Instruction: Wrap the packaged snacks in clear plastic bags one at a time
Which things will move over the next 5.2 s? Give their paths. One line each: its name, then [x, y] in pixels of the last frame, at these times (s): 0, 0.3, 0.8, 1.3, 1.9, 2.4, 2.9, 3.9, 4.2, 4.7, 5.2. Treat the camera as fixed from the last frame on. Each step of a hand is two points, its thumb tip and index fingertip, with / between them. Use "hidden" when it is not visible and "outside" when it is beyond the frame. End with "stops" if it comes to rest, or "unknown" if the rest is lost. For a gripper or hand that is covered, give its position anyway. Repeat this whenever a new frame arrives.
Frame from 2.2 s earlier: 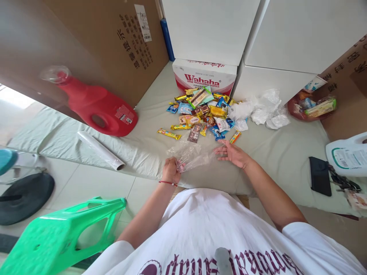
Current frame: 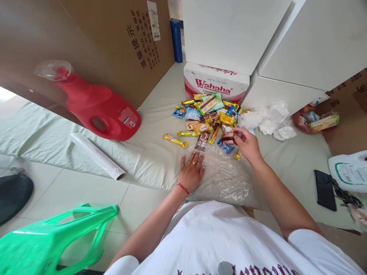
clear plastic sheet: [222, 177] [221, 181] [221, 180] [225, 183] [216, 180] [217, 178] [217, 166] [207, 168] [212, 170] stops
small black and red snack packet: [228, 137] [217, 170] [217, 171] [217, 171] hidden hidden hidden hidden hidden hidden hidden
dark brown snack packet: [210, 118] [210, 118] [209, 118] [222, 158] [218, 170] [217, 169] [217, 169] [213, 169] stops
left hand: [204, 167]/[204, 156] [202, 166]/[204, 155] [202, 166]/[204, 156] [201, 166]/[204, 155] [192, 172]/[196, 162] [188, 180]/[190, 181] [186, 151]/[189, 147] [194, 163]/[198, 150] [205, 167]/[219, 162] [198, 167]/[203, 156] [195, 178]/[195, 182]
right hand: [232, 135]/[231, 131] [222, 170]/[220, 166] [212, 122]/[207, 114] [225, 153]/[218, 152] [224, 184]/[221, 166] [243, 187]/[240, 191] [229, 145]/[228, 140] [222, 177]/[211, 174] stops

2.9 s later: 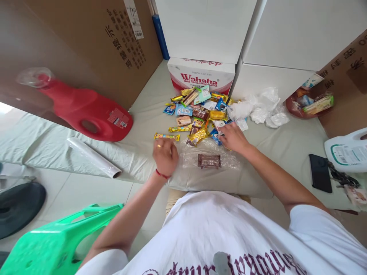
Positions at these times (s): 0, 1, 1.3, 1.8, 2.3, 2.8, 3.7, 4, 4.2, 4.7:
clear plastic sheet: [208, 158] [198, 160] [203, 163] [202, 160] [201, 162] [202, 161] [207, 157] [215, 157] [210, 159] [216, 156]
dark brown snack packet: [209, 161] [205, 161] [205, 162] [206, 161] [204, 161] [206, 160] [207, 158] [213, 158] [210, 159] [216, 156]
left hand: [174, 145]/[178, 141] [185, 156]/[188, 144] [195, 159]/[209, 154] [189, 160]/[193, 149] [186, 171]/[187, 175] [196, 170]/[191, 159] [201, 161]/[208, 158] [203, 160]/[203, 153] [206, 161]/[199, 154] [215, 164]/[218, 162]
right hand: [219, 137]/[219, 132] [215, 168]/[203, 166] [215, 168]/[203, 167] [215, 167]/[203, 167] [215, 167]/[203, 167] [216, 171]/[205, 168] [209, 174]/[203, 168] [222, 155]/[218, 154] [220, 158]/[221, 155] [222, 161]/[216, 161]

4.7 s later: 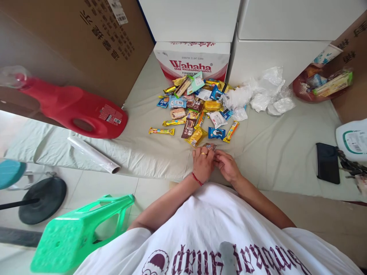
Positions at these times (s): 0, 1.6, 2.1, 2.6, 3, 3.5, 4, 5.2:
clear plastic sheet: [210, 149] hidden [305, 79] stops
dark brown snack packet: [210, 149] hidden [305, 79] stops
clear plastic sheet: [240, 114] [240, 114] [238, 113] [241, 125] [215, 141] [218, 140] [216, 143] [210, 151]
left hand: [211, 157]/[213, 155] [181, 162]/[182, 162] unknown
right hand: [217, 154]/[211, 154] [315, 71]/[313, 69] [241, 117]/[242, 118] [239, 132]/[242, 132] [225, 140]/[223, 139] [221, 140]/[221, 145] [222, 142]/[223, 144] [214, 154]/[213, 151]

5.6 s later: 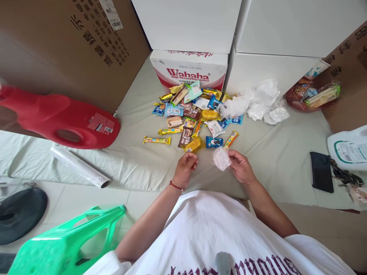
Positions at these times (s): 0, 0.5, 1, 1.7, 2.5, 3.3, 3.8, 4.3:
clear plastic sheet: [221, 159] [216, 152] [218, 162] [211, 167] [213, 172] [198, 179] [205, 181] [205, 180]
left hand: [201, 157]/[197, 160] [200, 152]/[196, 156] [207, 160]/[210, 170] [191, 154]/[195, 165] [194, 162]/[198, 164] [173, 163]/[171, 166] [200, 174]/[195, 162] unknown
right hand: [226, 159]/[224, 159] [229, 163]/[227, 163] [219, 174]/[214, 173] [226, 160]/[226, 161] [198, 158]/[195, 151] [230, 190]/[223, 189] [207, 167]/[203, 166] [232, 166]/[232, 168]

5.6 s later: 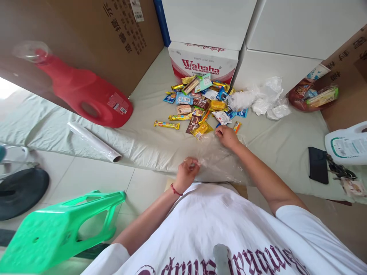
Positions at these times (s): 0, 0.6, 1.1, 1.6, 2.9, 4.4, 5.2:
clear plastic sheet: [219, 157] [214, 158] [211, 160] [211, 158] [219, 153] [210, 160] [209, 159]
yellow and orange snack bar: [236, 128] [236, 128] [236, 128] [236, 128] hidden [209, 154] [214, 156]
yellow snack bar: [167, 125] [167, 125] [167, 125] [167, 125] [164, 124] [208, 149] [211, 151]
yellow snack bar: [180, 117] [180, 117] [180, 117] [180, 117] [170, 119] [207, 143] [212, 145]
left hand: [201, 164]/[199, 167] [198, 168]/[194, 166] [187, 174]/[186, 170] [193, 175]/[181, 180] [207, 153]/[210, 145] [194, 146]/[202, 139] [182, 158]/[187, 157]
right hand: [218, 133]/[215, 135] [217, 126]/[215, 126] [216, 127]/[216, 128] [216, 128]/[215, 128] [173, 125]/[174, 120] [205, 155]/[208, 142] [232, 163]/[230, 168]

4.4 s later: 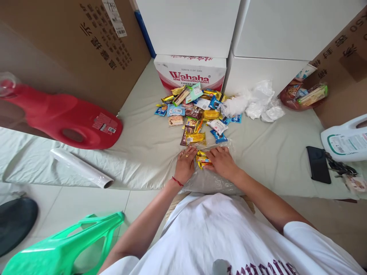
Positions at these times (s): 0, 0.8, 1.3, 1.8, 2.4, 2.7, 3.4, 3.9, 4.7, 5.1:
clear plastic sheet: [209, 172] [208, 173] [206, 159] [208, 159] [209, 158] [200, 157] [198, 158] [192, 161] [196, 157] [205, 159]
left hand: [191, 159]/[199, 150] [179, 174]/[184, 173] [182, 157]/[182, 158] [182, 157]/[182, 158] [189, 155]/[192, 158] [182, 152]/[189, 152] [184, 155]/[193, 151] [159, 165]/[163, 165] [192, 172]/[197, 167] [206, 166]/[205, 161]
right hand: [203, 167]/[205, 153] [232, 175]/[230, 179] [227, 147]/[224, 146] [194, 144]/[196, 146] [188, 135]/[192, 136] [199, 159]/[202, 150] [207, 156]/[204, 157] [198, 152]/[196, 153] [193, 151]/[196, 152] [203, 152]/[199, 154]

